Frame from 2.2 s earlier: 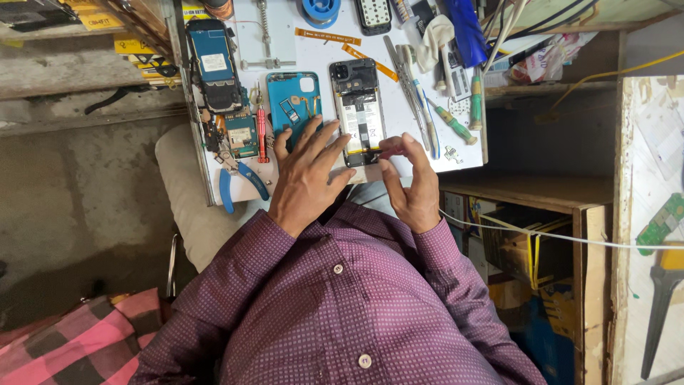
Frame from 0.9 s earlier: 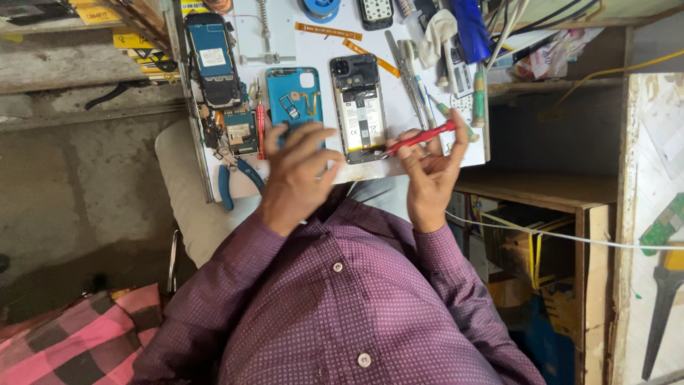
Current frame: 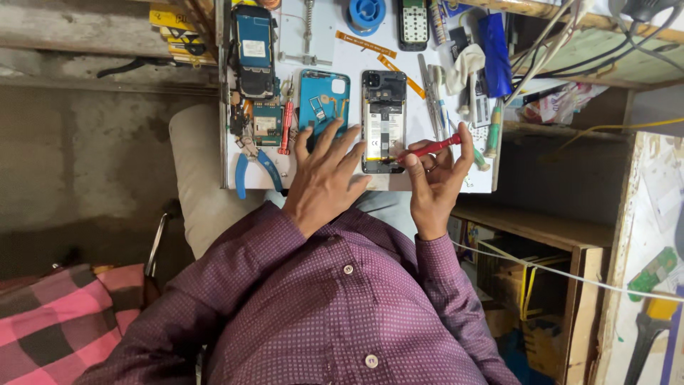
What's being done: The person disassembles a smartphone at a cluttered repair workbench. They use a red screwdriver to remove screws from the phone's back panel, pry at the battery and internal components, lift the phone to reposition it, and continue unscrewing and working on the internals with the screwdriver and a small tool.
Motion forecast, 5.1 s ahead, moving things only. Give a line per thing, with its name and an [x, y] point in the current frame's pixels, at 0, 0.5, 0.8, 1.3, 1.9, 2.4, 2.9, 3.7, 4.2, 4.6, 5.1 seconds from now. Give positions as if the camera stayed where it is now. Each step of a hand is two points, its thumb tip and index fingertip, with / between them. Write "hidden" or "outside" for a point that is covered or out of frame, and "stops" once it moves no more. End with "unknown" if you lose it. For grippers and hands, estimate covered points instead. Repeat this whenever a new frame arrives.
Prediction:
red precision screwdriver: [430, 149] [422, 148] [397, 158] [393, 160] [393, 156] [395, 153] [396, 156] [394, 155] [400, 151] stops
right hand: [409, 157]/[463, 125] [402, 157]/[451, 125] [392, 166]/[410, 139] [392, 164]/[404, 142] [390, 163]/[402, 142] [393, 163]/[411, 137] [391, 161]/[411, 135] [390, 164]/[410, 136] [392, 163]/[420, 129] stops

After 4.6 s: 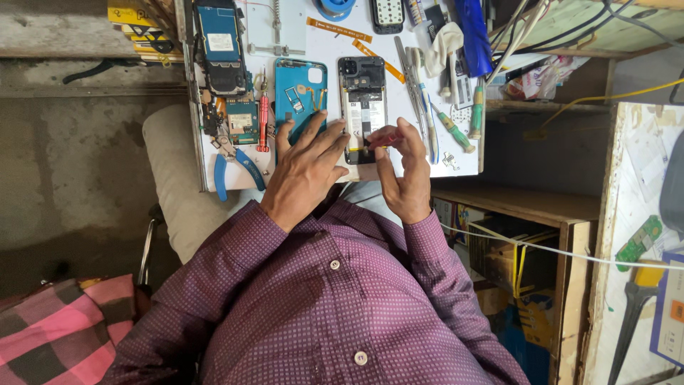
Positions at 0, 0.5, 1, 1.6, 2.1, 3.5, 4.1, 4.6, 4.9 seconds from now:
red precision screwdriver: [384, 140] [386, 141] [411, 132] [410, 136] [407, 143] hidden [367, 154] stops
left hand: [345, 174]/[344, 139] [346, 172]/[346, 139] [349, 172]/[348, 138] [328, 157]/[324, 156] [332, 171]/[325, 140] [347, 170]/[345, 145] [349, 177]/[345, 146] stops
right hand: [377, 152]/[400, 117] [376, 151]/[406, 116] [394, 143]/[444, 106] [391, 148]/[443, 110] [387, 153]/[437, 117] [358, 175]/[348, 161] [368, 159]/[375, 135] stops

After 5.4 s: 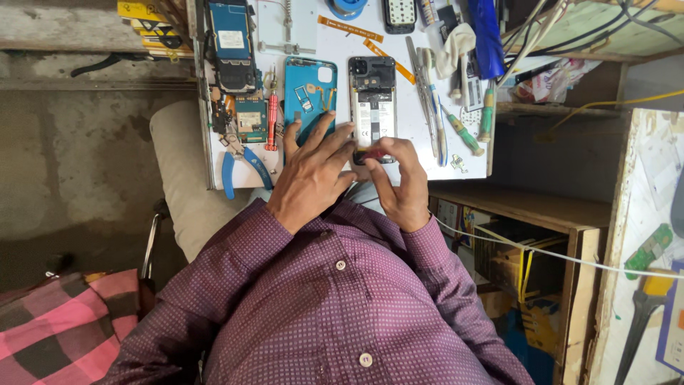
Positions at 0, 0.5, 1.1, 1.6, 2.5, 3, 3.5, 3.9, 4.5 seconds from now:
red precision screwdriver: [374, 154] [375, 151] [378, 151] [406, 144] [457, 136] [417, 123] [418, 129] stops
left hand: [352, 177]/[352, 146] [352, 176]/[351, 144] [353, 177]/[352, 143] [357, 171]/[354, 163] [330, 161]/[325, 142] [347, 135]/[344, 100] [348, 69]/[355, 46] [367, 51]/[358, 53] [375, 108]/[366, 92]
right hand: [370, 162]/[385, 134] [368, 163]/[387, 133] [368, 163]/[391, 132] [390, 155]/[435, 115] [437, 144]/[487, 120] [409, 147]/[409, 119] [365, 169]/[383, 139] [363, 168]/[379, 140] [361, 173]/[384, 142]

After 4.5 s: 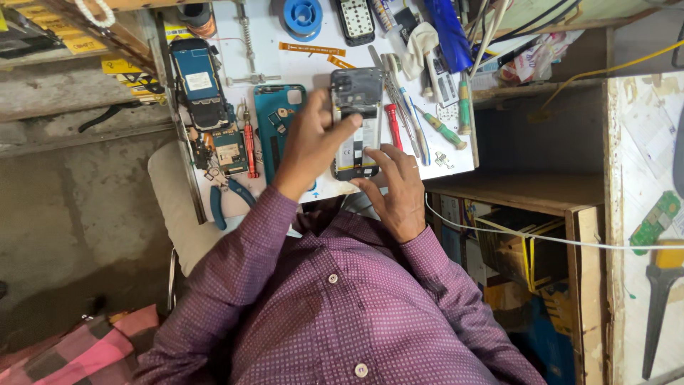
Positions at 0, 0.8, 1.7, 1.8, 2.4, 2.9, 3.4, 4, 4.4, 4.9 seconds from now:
opened smartphone with exposed battery: [356, 124] [358, 142] [358, 153] [359, 154] [355, 160] [349, 176] [363, 187] [338, 161] [314, 113] [310, 110]
black motherboard cover plate: [356, 87] [367, 101] [367, 113] [373, 109] [397, 77] [386, 79] [293, 98] [272, 105] stops
left hand: [356, 117]/[346, 103] [323, 123]/[375, 123] [327, 133]/[375, 136] [327, 133]/[375, 137] [327, 138]/[375, 140] [320, 151]/[371, 156] [338, 158]/[389, 171] [301, 139]/[359, 136] [278, 104]/[328, 84] [327, 129]/[330, 94]
right hand: [355, 182]/[371, 149] [376, 157]/[392, 110] [394, 125]/[399, 121] [398, 119]/[403, 117] [421, 75]/[422, 77] [409, 74]/[410, 73] [309, 79]/[309, 72] [344, 62]/[344, 57] [373, 139]/[367, 127] [369, 138]/[364, 122]

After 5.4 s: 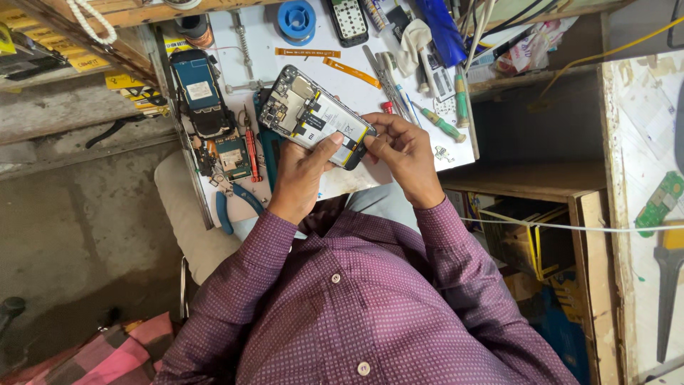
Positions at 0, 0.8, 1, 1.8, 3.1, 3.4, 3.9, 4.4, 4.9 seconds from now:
opened smartphone with exposed battery: [317, 118] [341, 117] [339, 113] [278, 97] [313, 117] [316, 120] [327, 124] [328, 127] [351, 137]
left hand: [337, 140]/[341, 128] [355, 141]/[346, 151] [354, 137]/[347, 144] [294, 117]/[282, 99] [325, 137]/[319, 117] [328, 140]/[322, 120] [337, 143]/[332, 122] [338, 145]/[333, 125] [350, 141]/[356, 127]
right hand: [368, 140]/[363, 120] [372, 133]/[367, 130] [374, 134]/[364, 127] [448, 115]/[451, 102] [413, 143]/[421, 138] [412, 142]/[420, 142] [429, 136]/[427, 129] [422, 137]/[422, 128] [426, 142]/[420, 145]

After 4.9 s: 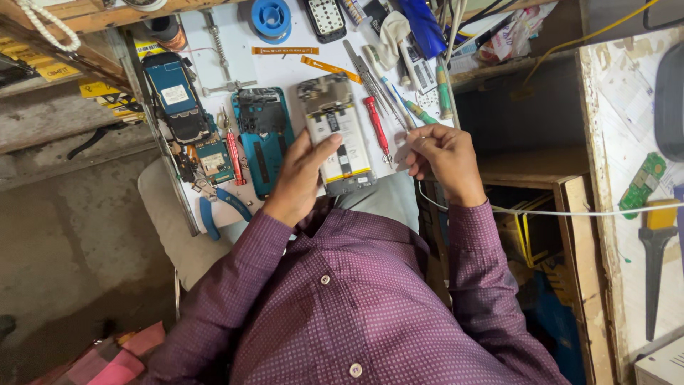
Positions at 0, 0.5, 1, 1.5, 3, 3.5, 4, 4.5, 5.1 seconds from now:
opened smartphone with exposed battery: [337, 135] [383, 121] [386, 113] [383, 108] [320, 121] [310, 119] stops
thin metal pry tool: [393, 101] [406, 123] [418, 146] [438, 173] [415, 119] [434, 135] [431, 143] [432, 162] [422, 151]
left hand: [336, 138]/[341, 124] [372, 116]/[394, 111] [379, 113]/[391, 100] [376, 107]/[389, 92] [330, 129]/[329, 112] [325, 125]/[320, 108] [324, 124]/[317, 106] [325, 126]/[317, 110] [319, 122]/[308, 102]
right hand: [413, 136]/[407, 139] [421, 142]/[413, 146] [430, 161]/[423, 164] [460, 197]/[450, 198] [388, 147]/[397, 138] [387, 146]/[396, 139] [382, 152]/[390, 144] [377, 159]/[385, 154] [378, 155]/[384, 153]

